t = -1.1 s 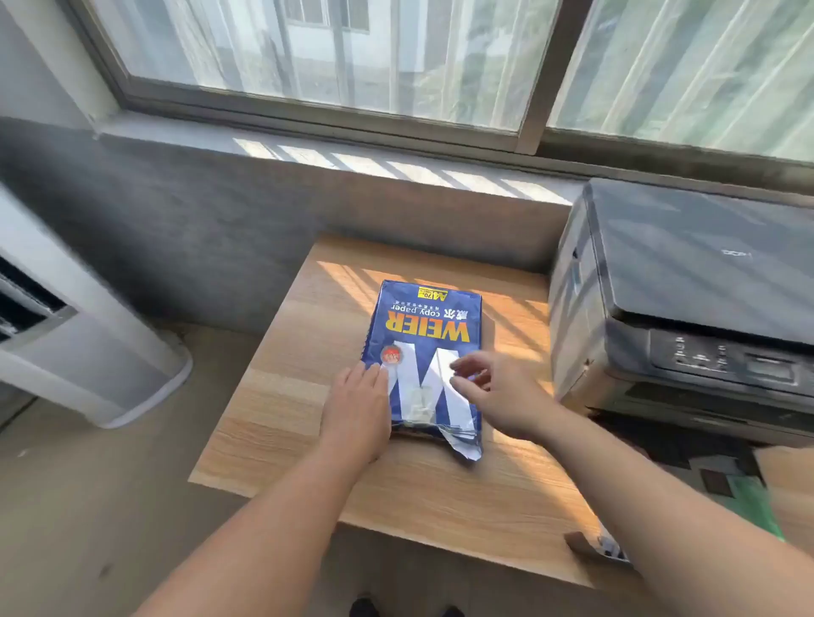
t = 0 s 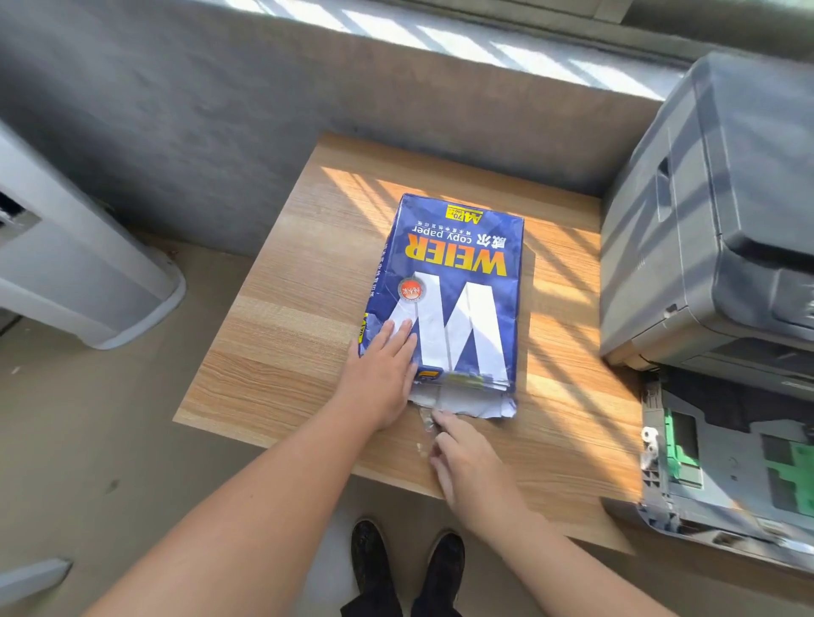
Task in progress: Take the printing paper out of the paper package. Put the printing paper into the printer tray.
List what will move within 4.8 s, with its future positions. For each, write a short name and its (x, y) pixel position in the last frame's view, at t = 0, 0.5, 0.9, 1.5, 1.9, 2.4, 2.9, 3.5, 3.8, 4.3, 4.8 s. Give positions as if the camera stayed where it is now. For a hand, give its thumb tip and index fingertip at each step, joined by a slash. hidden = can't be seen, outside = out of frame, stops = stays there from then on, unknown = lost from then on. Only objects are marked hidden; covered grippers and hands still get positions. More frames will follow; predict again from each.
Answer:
stack of white printing paper: hidden hidden hidden hidden (445, 404) (443, 423) (430, 448) (541, 562) outside outside (807, 507)
left hand: (412, 359)/(412, 328) (417, 384)/(412, 329) (416, 382)/(411, 330) (419, 377)/(408, 330) (372, 369)/(359, 354) (380, 399)/(378, 393) (388, 414)/(383, 412) (336, 585)/(339, 592) (758, 578)/(730, 558) (768, 525)/(747, 541) (733, 496)/(728, 522)
right hand: (432, 464)/(431, 458) (497, 392)/(506, 385) (510, 384)/(506, 385) (495, 388)/(505, 388) (496, 418)/(489, 416) (488, 399)/(482, 405) (480, 411)/(474, 418) (659, 608)/(631, 576) outside outside outside/(813, 483)

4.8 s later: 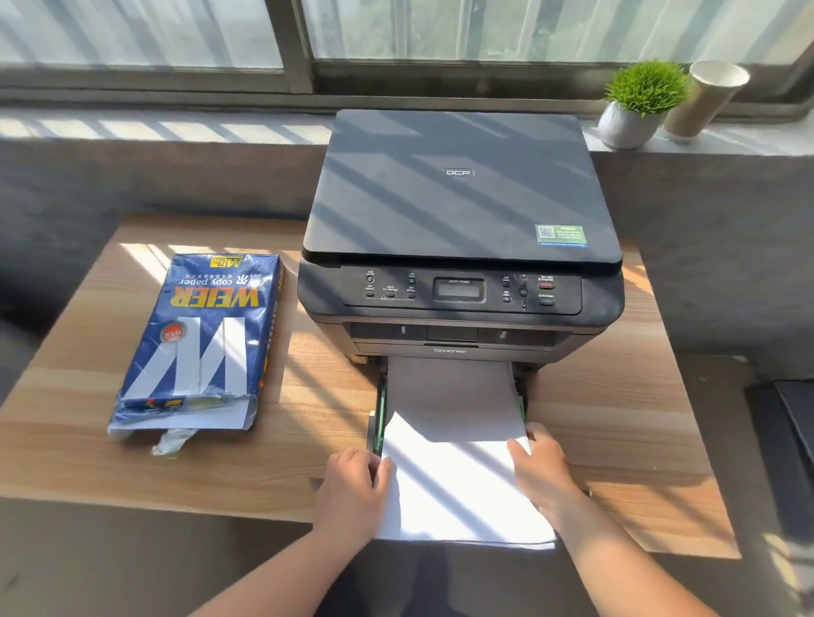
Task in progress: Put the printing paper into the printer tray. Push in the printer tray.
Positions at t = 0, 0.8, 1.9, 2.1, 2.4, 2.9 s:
stack of white printing paper: (458, 452) (447, 409) stops
left hand: (386, 455)/(382, 478) (384, 460)/(379, 463) (388, 425)/(385, 401) (395, 432)/(388, 409) (425, 528)/(405, 537) (404, 526)/(405, 509)
right hand: (513, 443)/(516, 431) (490, 377)/(505, 370) (521, 435)/(519, 432) (518, 433)/(521, 435) (468, 517)/(489, 538) (473, 524)/(470, 511)

